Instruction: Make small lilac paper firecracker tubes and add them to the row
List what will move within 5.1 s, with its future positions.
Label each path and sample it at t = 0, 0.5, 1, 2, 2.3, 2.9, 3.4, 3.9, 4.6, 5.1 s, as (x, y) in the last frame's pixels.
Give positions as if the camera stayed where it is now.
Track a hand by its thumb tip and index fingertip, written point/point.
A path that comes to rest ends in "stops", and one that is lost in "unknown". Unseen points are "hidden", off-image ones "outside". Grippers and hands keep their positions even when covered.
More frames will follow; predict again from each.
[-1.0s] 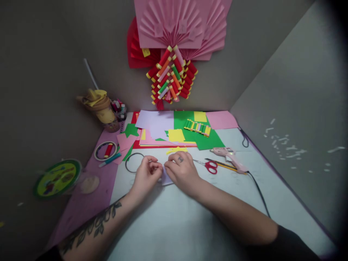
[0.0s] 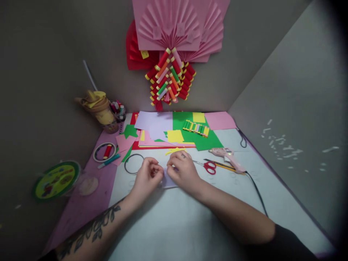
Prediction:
small lilac paper square: (167, 179) (166, 175) (171, 166) (168, 162) (161, 155) (158, 158) (159, 159) (162, 156) (171, 169) (172, 169)
left hand: (162, 171)/(157, 164) (162, 168)/(155, 162) (157, 163)/(150, 159) (168, 175)/(164, 180) (163, 167)/(159, 174) (163, 172)/(160, 179) (163, 172)/(160, 179) (161, 171)/(158, 175) (159, 171)/(163, 172) (161, 176)/(170, 174)
right hand: (171, 164)/(169, 167) (165, 170)/(168, 168) (204, 138)/(200, 143) (178, 158)/(177, 152) (171, 170)/(167, 171) (168, 173)/(165, 175) (169, 172)/(166, 175) (203, 140)/(200, 142) (178, 163)/(174, 151) (178, 150)/(174, 149)

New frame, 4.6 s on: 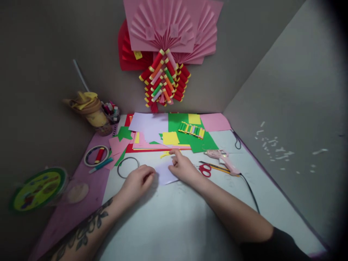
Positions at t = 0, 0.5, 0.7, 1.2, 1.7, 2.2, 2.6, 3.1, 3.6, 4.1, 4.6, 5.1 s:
thin yellow paper strip: hidden hidden hidden (165, 151) (158, 164) (177, 160) (165, 165) (172, 173) (169, 176) stops
left hand: (152, 176)/(157, 176) (155, 181)/(164, 178) (154, 179)/(163, 177) (153, 178)/(161, 175) (153, 170)/(151, 174) (154, 181)/(164, 176) (157, 181)/(163, 176) (158, 173)/(162, 172) (160, 178)/(166, 176) stops
right hand: (172, 167)/(169, 155) (173, 153)/(169, 152) (170, 154)/(168, 153) (172, 150)/(170, 152) (165, 163)/(164, 155) (176, 158)/(179, 159) (164, 163)/(166, 163) (172, 171)/(173, 173) (169, 174)/(169, 176) stops

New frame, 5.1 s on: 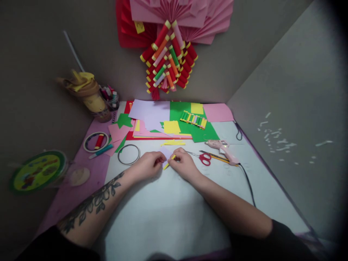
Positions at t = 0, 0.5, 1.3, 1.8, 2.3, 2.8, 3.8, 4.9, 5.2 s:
small lilac paper square: (167, 154) (167, 154) (168, 154) (167, 154) (167, 153) (165, 154) (164, 156) (156, 159) (159, 167)
thin yellow paper strip: (169, 162) (169, 162) (170, 163) (169, 162) (169, 163) (171, 160) (170, 161) (153, 148) (155, 155)
left hand: (159, 164)/(166, 163) (161, 165)/(166, 162) (161, 167)/(166, 163) (161, 167)/(166, 162) (162, 167)/(168, 164) (163, 168)/(170, 167) (160, 171)/(163, 174) (152, 159)/(150, 147) (154, 167)/(153, 155)
right hand: (170, 160)/(170, 163) (170, 160)/(170, 162) (170, 160)/(170, 162) (174, 158)/(174, 160) (174, 158)/(173, 160) (176, 155)/(177, 157) (181, 152)/(179, 150) (183, 143)/(181, 141) (185, 141)/(183, 143)

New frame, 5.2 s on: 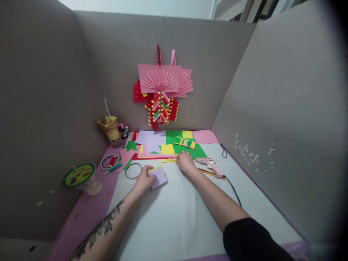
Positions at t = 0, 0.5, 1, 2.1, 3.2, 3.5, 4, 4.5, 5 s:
small lilac paper square: (158, 178) (162, 186) (165, 185) (165, 188) (162, 180) stops
thin yellow paper strip: (155, 169) (162, 181) (162, 180) hidden (156, 177) (156, 177) (156, 176) hidden hidden
thin yellow paper strip: (170, 160) hidden hidden (167, 181) (173, 176) (169, 180) (168, 184) (165, 185) (165, 186)
left hand: (154, 178)/(154, 169) (156, 183)/(158, 180) (160, 178)/(160, 175) (163, 186)/(162, 186) (153, 189)/(160, 184) (158, 184)/(160, 182) (158, 191)/(162, 188) stops
right hand: (179, 159)/(177, 161) (171, 184)/(170, 185) (172, 179)/(168, 181) (166, 187)/(163, 177) (175, 176)/(175, 175) (167, 179)/(167, 178) (166, 183)/(166, 183) (165, 184)/(164, 184) (165, 185)/(164, 184)

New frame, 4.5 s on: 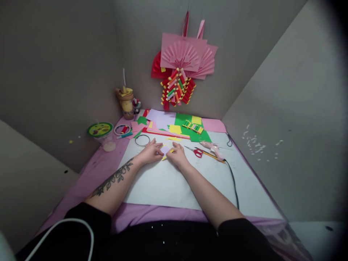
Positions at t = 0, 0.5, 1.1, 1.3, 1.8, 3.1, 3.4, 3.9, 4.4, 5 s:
thin yellow paper strip: hidden hidden hidden hidden hidden hidden (160, 148) (158, 148) (159, 145) (168, 141)
left hand: (162, 157)/(164, 156) (161, 157)/(164, 156) (162, 158)/(164, 155) (161, 159)/(164, 155) (161, 159)/(164, 155) (160, 157)/(166, 158) (160, 159)/(166, 161) (155, 159)/(163, 162) (154, 155)/(162, 157) (159, 149)/(163, 140)
right hand: (168, 154)/(167, 154) (168, 154)/(167, 154) (167, 155)/(166, 154) (168, 154)/(167, 154) (170, 154)/(169, 155) (173, 151)/(174, 148) (172, 151)/(174, 147) (172, 152)/(173, 146) (176, 148)/(176, 143) (172, 147)/(177, 141)

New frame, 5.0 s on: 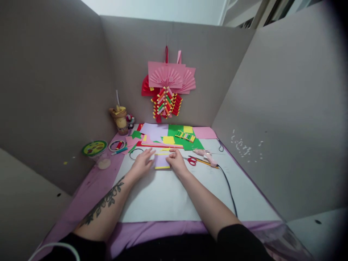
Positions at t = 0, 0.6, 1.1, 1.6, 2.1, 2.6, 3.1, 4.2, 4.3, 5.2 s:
small lilac paper square: (162, 160) (158, 160) (160, 154) (161, 154) (162, 161) (163, 166) (159, 161) (160, 164) (161, 165) (157, 151)
thin yellow paper strip: (162, 153) (152, 157) (156, 149) (157, 149) (159, 155) (162, 159) hidden hidden hidden hidden
thin yellow paper strip: (163, 168) (164, 163) (165, 159) (165, 159) (164, 168) (164, 172) hidden hidden hidden hidden
yellow paper tube: (192, 138) (192, 138) (192, 138) (192, 138) (192, 138) (192, 138) (192, 138) (192, 138) (193, 138) (162, 157)
left hand: (153, 162)/(157, 152) (156, 158)/(148, 145) (162, 163)/(156, 153) (159, 163)/(153, 153) (156, 159)/(151, 154) (157, 162)/(154, 159) (155, 155)/(155, 156) (157, 165)/(159, 159) (157, 165)/(159, 159) (160, 160)/(157, 152)
right hand: (166, 158)/(170, 152) (162, 159)/(166, 161) (160, 162)/(160, 162) (169, 154)/(171, 158) (166, 158)/(165, 158) (168, 157)/(170, 161) (168, 160)/(164, 160) (193, 142)/(190, 133) (194, 142)/(190, 133) (158, 164)/(162, 151)

